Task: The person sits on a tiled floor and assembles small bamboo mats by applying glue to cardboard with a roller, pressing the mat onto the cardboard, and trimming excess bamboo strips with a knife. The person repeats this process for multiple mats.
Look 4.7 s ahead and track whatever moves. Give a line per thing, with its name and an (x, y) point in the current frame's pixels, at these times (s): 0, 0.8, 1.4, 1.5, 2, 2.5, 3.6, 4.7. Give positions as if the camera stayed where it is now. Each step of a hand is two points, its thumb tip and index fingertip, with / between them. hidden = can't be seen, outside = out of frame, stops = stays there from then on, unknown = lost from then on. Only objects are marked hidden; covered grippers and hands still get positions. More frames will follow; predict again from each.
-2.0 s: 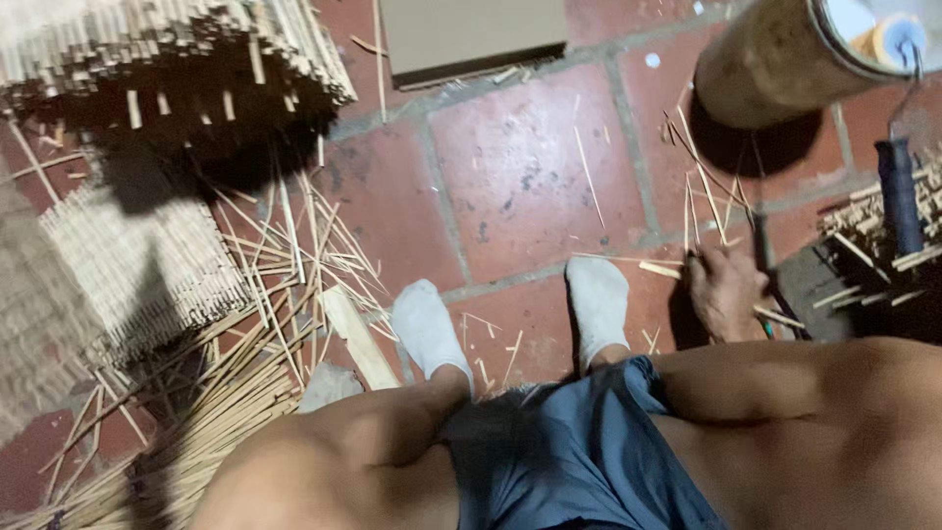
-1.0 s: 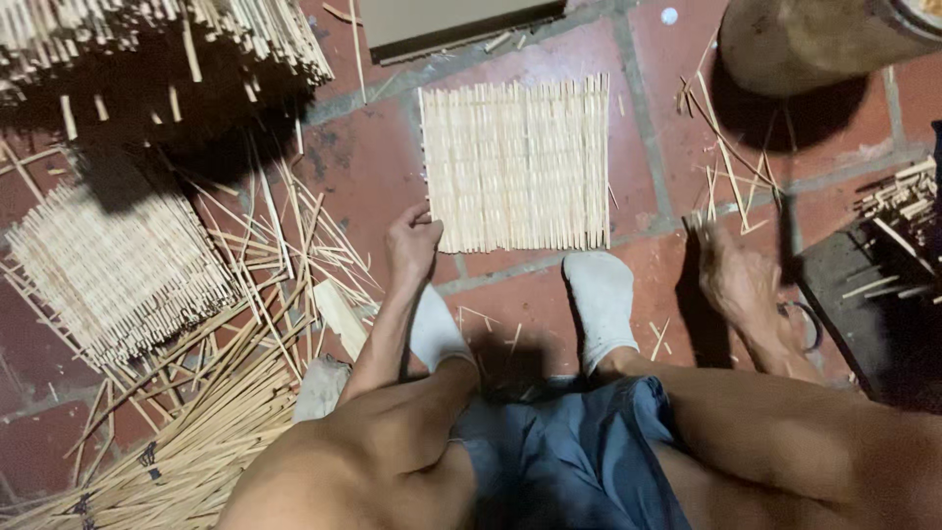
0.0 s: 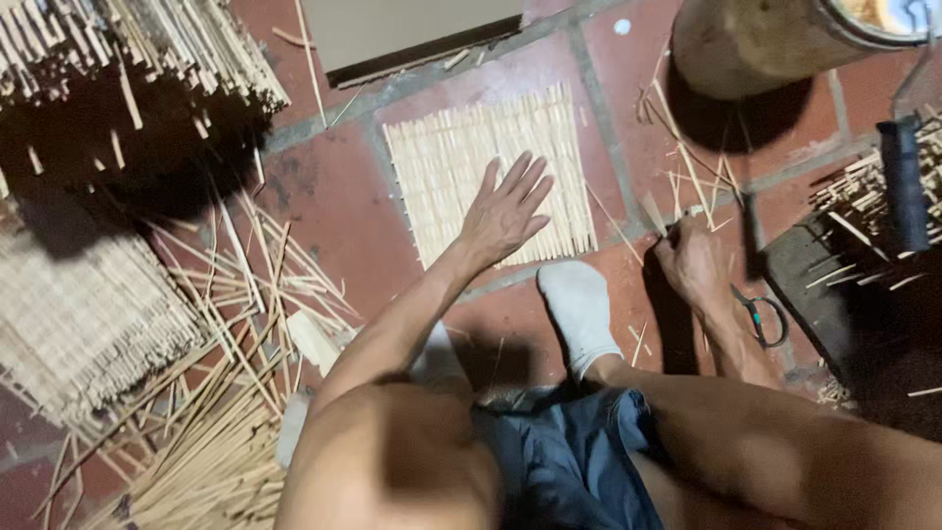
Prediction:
short flat bamboo stick: (655, 216) (530, 73) (532, 80) (531, 49) (470, 91) (443, 81) (420, 100) (449, 92)
left hand: (548, 225)/(551, 181) (567, 246)/(576, 196) (567, 246)/(578, 194) (566, 244)/(575, 190) (545, 239)/(540, 181) (523, 235)/(510, 177) (527, 232)/(507, 184) (546, 232)/(530, 183)
right hand: (660, 238)/(673, 229) (530, 49)/(536, 57) (528, 45)/(538, 59) (523, 24)/(532, 47) (472, 66)/(478, 77) (448, 59)/(452, 71) (420, 77)/(427, 88) (448, 62)/(452, 75)

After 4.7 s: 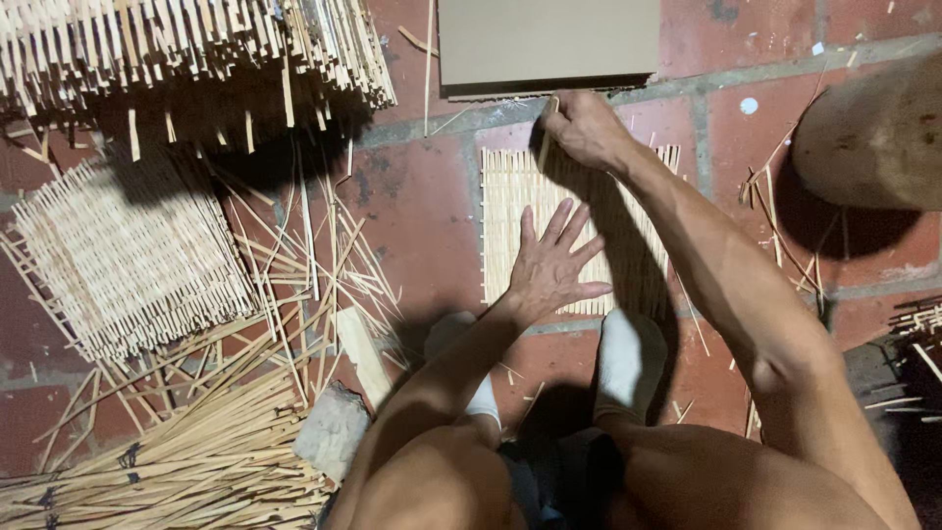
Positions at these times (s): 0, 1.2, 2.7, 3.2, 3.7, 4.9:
short flat bamboo stick: (548, 132) (680, 121) (693, 242) (674, 319) (649, 316) (620, 321)
left hand: (607, 291)/(602, 237) (637, 295)/(643, 243) (617, 281)/(633, 240) (625, 271)/(651, 248) (622, 270)/(652, 249) (614, 255)/(630, 221)
right hand: (554, 103)/(553, 115) (686, 101)/(685, 121) (698, 252)/(689, 234) (674, 344)/(674, 342) (650, 328)/(653, 328) (626, 338)/(628, 338)

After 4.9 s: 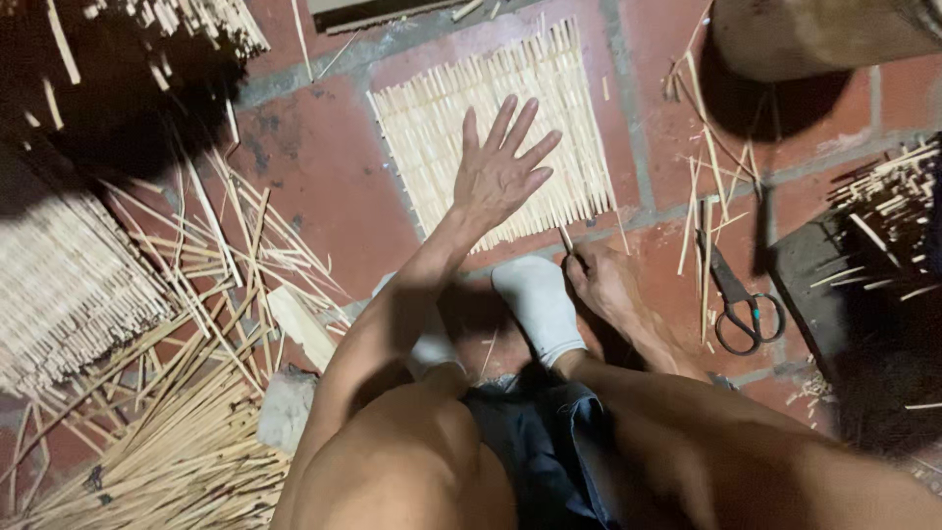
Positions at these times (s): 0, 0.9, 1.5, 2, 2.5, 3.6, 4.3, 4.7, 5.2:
short flat bamboo stick: (567, 241) (541, 233) (541, 240) (526, 240) (497, 245) (491, 247) (515, 242) (512, 240) (547, 232)
left hand: (549, 174)/(559, 133) (531, 180)/(533, 131) (535, 179)/(537, 129) (539, 175)/(541, 124) (502, 164)/(490, 109) (502, 167)/(491, 111) (516, 175)/(504, 119) (512, 177)/(500, 120) (522, 177)/(511, 125)
right hand: (574, 257)/(577, 257) (542, 247)/(548, 248) (540, 261)/(546, 258) (529, 256)/(533, 253) (509, 266)/(514, 259) (500, 265)/(507, 261) (521, 260)/(528, 255) (519, 260)/(526, 256) (552, 254)/(556, 248)

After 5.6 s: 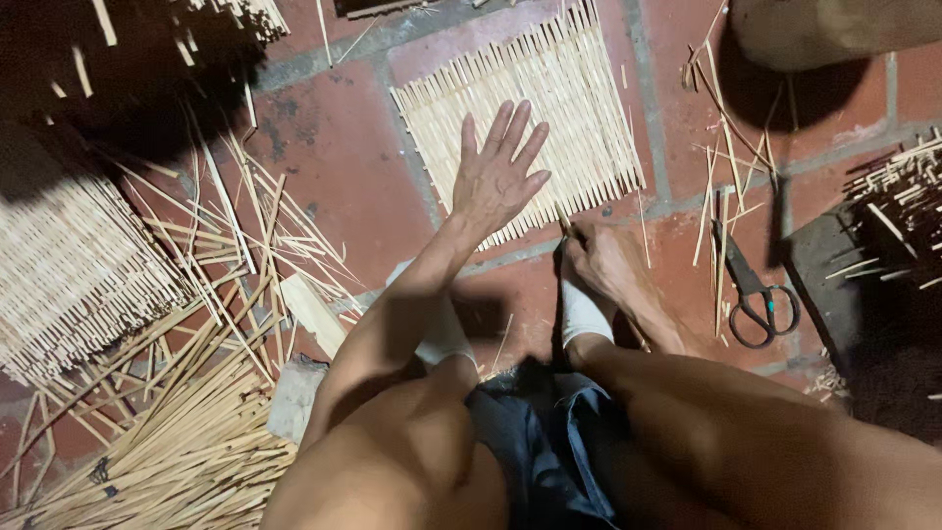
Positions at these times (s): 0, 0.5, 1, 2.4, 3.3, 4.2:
short flat bamboo stick: (565, 222) (610, 221) (631, 253) stops
left hand: (546, 176)/(545, 124) (554, 184)/(557, 138) (569, 197)/(580, 139) (575, 212)/(590, 121) (581, 186)/(599, 156) (447, 249)/(416, 209)
right hand: (571, 240)/(573, 232) (608, 234)/(610, 231) (637, 230)/(637, 228) (609, 193)/(614, 191) (618, 168)/(626, 174) outside

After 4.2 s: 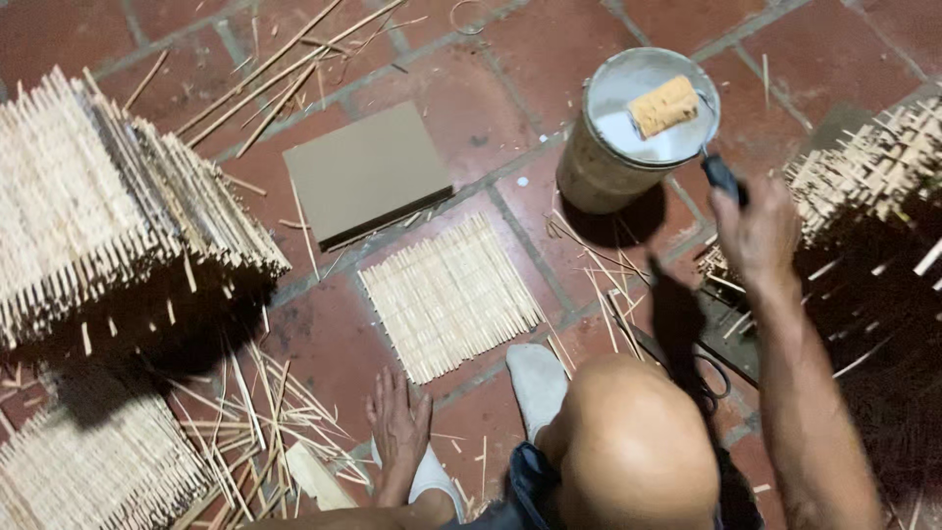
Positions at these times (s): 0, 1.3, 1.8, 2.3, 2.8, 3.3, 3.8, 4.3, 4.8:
glue roller with dark handle: (704, 140) (676, 124) (672, 129) (655, 85) (435, 125) (431, 131) (365, 139) (327, 127) (479, 75)
left hand: (428, 396)/(398, 369) (425, 376)/(396, 350) (424, 387)/(398, 359) (428, 385)/(399, 359) (428, 386)/(402, 363) (429, 395)/(403, 370) stops
right hand: (716, 199)/(734, 197) (698, 166)/(710, 148) (717, 172)/(699, 173) (696, 142)/(688, 164) (488, 140)/(483, 121) (481, 113)/(477, 106) (420, 116)/(413, 111) (378, 107)/(372, 101) (526, 59)/(519, 50)

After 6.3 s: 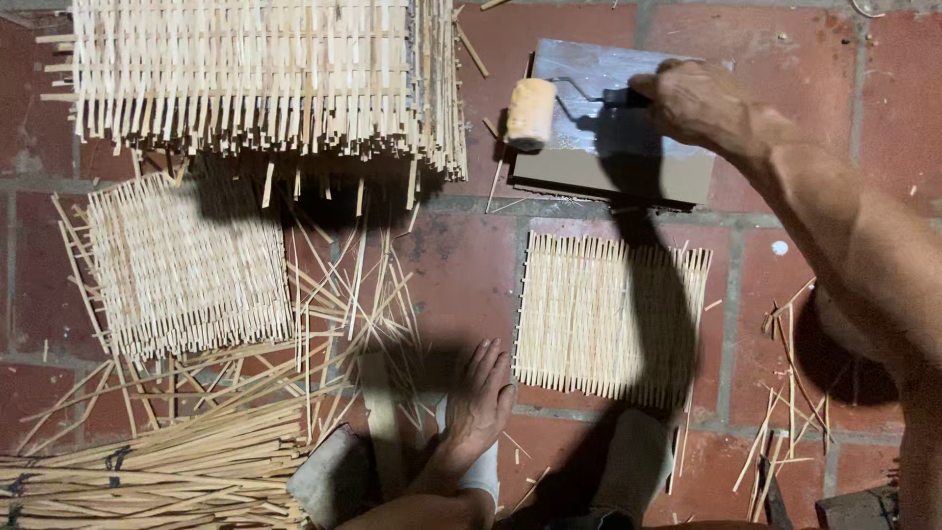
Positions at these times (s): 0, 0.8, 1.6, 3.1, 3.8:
glue roller with dark handle: (577, 103) (671, 146) (786, 172) (584, 171) (746, 209)
right hand: (652, 108)/(643, 92) (749, 162)/(734, 140) (864, 213)/(866, 178) (629, 210)/(639, 198) (784, 294)/(780, 279)

